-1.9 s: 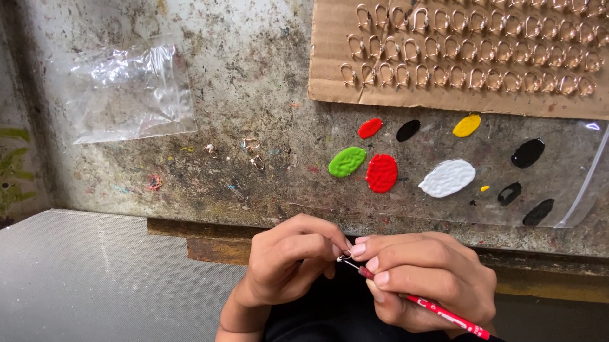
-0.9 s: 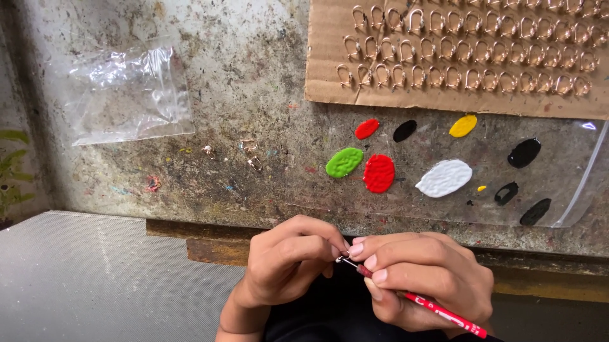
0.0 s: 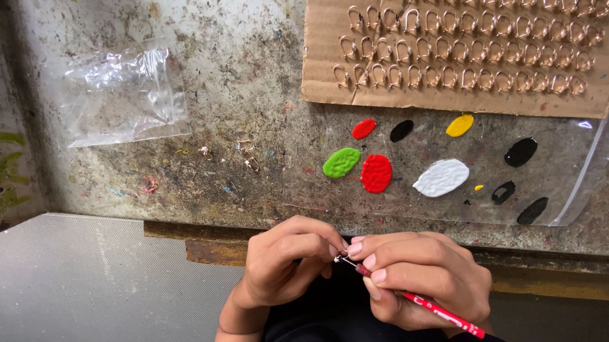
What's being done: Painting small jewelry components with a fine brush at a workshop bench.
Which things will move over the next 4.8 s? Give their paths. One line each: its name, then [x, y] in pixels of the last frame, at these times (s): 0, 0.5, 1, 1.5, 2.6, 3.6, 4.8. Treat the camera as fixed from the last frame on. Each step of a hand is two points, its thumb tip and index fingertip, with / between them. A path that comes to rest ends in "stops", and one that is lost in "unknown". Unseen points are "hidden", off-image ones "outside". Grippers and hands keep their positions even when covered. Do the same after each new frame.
red fine-tipped brush: [417, 299] [419, 299] [422, 300] [421, 298] [418, 298] [419, 298] [437, 299]
small gold jewelry piece: [339, 256] [339, 257] [338, 267] stops
left hand: [327, 245]/[329, 252] [328, 243]/[330, 252] [326, 253]/[332, 260] [330, 252]/[332, 261] [332, 252]/[332, 260] [333, 254]/[333, 259] [338, 266]/[330, 268]
right hand: [368, 276]/[378, 275] [369, 278]/[379, 276] [377, 291]/[382, 283] [372, 286]/[379, 282] [369, 286]/[376, 282] [372, 282]/[377, 282] [391, 277]/[401, 275]

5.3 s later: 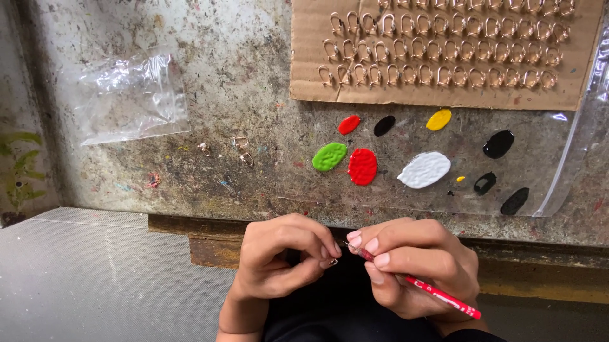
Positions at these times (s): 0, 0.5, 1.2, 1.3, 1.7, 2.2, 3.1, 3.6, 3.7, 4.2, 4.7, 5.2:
red fine-tipped brush: [414, 281] [407, 284] [403, 280] [402, 279] [401, 279] [401, 279] [401, 280] [401, 279] [400, 280] [403, 284] [406, 284] [422, 290]
small gold jewelry piece: [333, 261] [332, 252] [331, 246] [331, 245] [331, 246] [331, 246] [331, 246] [331, 247] [331, 247] [332, 243] [334, 239] [335, 247]
left hand: [330, 253]/[321, 255] [326, 243]/[324, 242] [323, 237]/[323, 235] [323, 236]/[323, 234] [321, 235]/[322, 236] [322, 235]/[324, 234] [321, 235]/[323, 235] [321, 235]/[322, 235] [321, 235]/[322, 236] [323, 234]/[322, 233] [321, 229]/[321, 231] [322, 240]/[323, 242]
right hand: [373, 261]/[383, 262] [361, 258]/[378, 268] [355, 256]/[365, 260] [355, 256]/[364, 259] [355, 255]/[363, 259] [355, 256]/[364, 259] [354, 257]/[363, 261] [354, 259]/[364, 260] [354, 259]/[363, 261] [358, 262]/[370, 258] [363, 259]/[373, 257] [379, 259]/[391, 259]

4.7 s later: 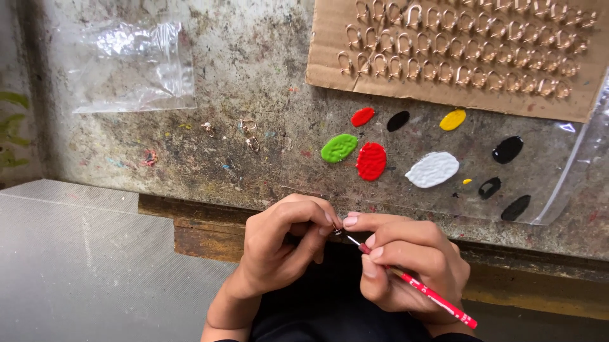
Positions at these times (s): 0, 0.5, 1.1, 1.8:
red fine-tipped brush: [412, 281] [428, 289] [427, 293] [425, 295]
right hand: [369, 253]/[380, 252] [386, 255]/[399, 255] [388, 261]/[397, 260] [384, 265]/[394, 261]

